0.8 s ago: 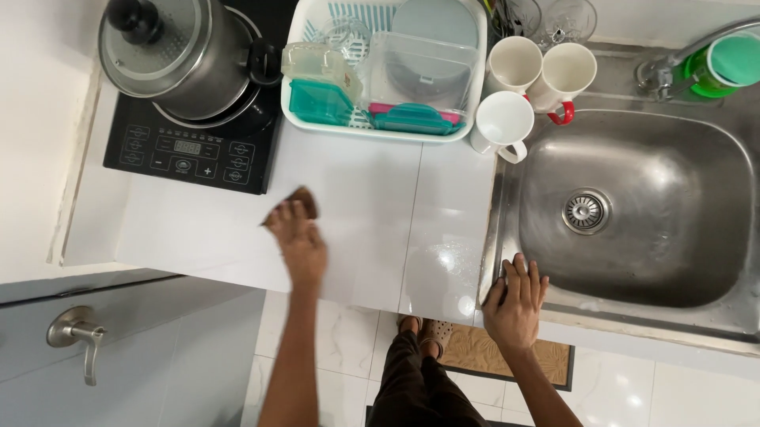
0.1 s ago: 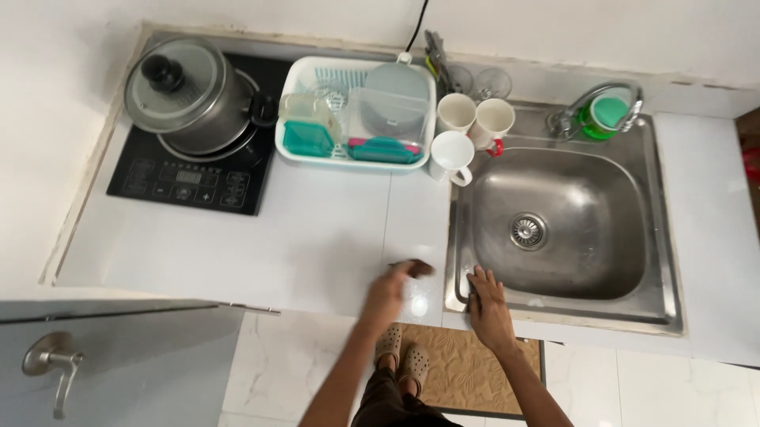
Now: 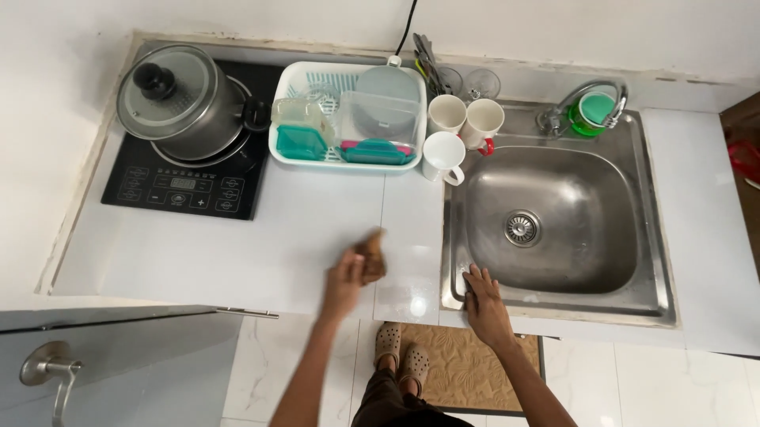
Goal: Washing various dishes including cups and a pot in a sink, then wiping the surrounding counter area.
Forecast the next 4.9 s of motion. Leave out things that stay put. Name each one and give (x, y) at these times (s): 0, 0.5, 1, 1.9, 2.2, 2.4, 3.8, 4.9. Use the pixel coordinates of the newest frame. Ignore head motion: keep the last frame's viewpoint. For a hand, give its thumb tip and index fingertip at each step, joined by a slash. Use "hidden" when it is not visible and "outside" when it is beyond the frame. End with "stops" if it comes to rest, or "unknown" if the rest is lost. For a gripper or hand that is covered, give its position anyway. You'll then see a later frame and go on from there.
brown cloth: (370, 256) (288, 264) (292, 267) (392, 277) (381, 279) stops
all-white mug: (443, 155) (443, 155) (443, 155) (443, 155) (443, 155) (443, 155) (295, 193) (274, 176)
cream mug with red handle: (481, 122) (481, 122) (481, 122) (481, 122) (481, 122) (481, 122) (493, 162) (334, 180)
left hand: (365, 260)/(367, 255) (313, 293)/(312, 270) (275, 284)/(263, 271) (393, 272)/(388, 255) (444, 218)/(441, 209) (458, 194)/(447, 186) (304, 220)/(318, 228) (284, 200)/(299, 207)
right hand: (468, 293)/(462, 273) (453, 306)/(460, 278) (457, 311)/(459, 282) (435, 281)/(430, 275) (480, 225)/(475, 211) (491, 188)/(493, 176) (504, 188)/(495, 207) (357, 201)/(354, 219)

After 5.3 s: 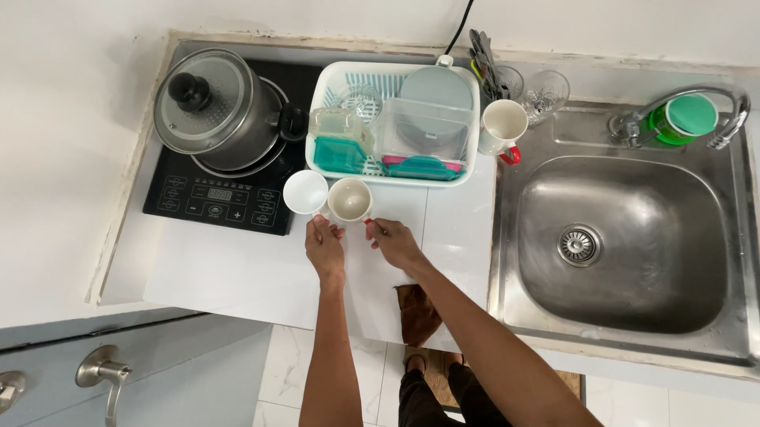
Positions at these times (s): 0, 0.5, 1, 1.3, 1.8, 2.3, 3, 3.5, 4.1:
cream mug with red handle: (502, 126) (502, 126) (501, 126) (497, 160) (449, 215) (399, 210) (389, 208) stops
left hand: (316, 217)/(331, 223) (340, 249)/(339, 246) (494, 187)/(494, 183) (470, 197)/(464, 184) (430, 227)/(421, 211) (397, 224)/(381, 214) (465, 247)/(460, 234) (505, 122)/(504, 95) (493, 115)/(497, 120)
right hand: (371, 222)/(367, 240) (449, 215)/(442, 213) (508, 153)/(495, 161) (503, 191)/(492, 202) (457, 245)/(449, 259) (416, 233)/(413, 250) (523, 137)/(548, 92) (524, 120)/(560, 69) (531, 129)/(567, 87)

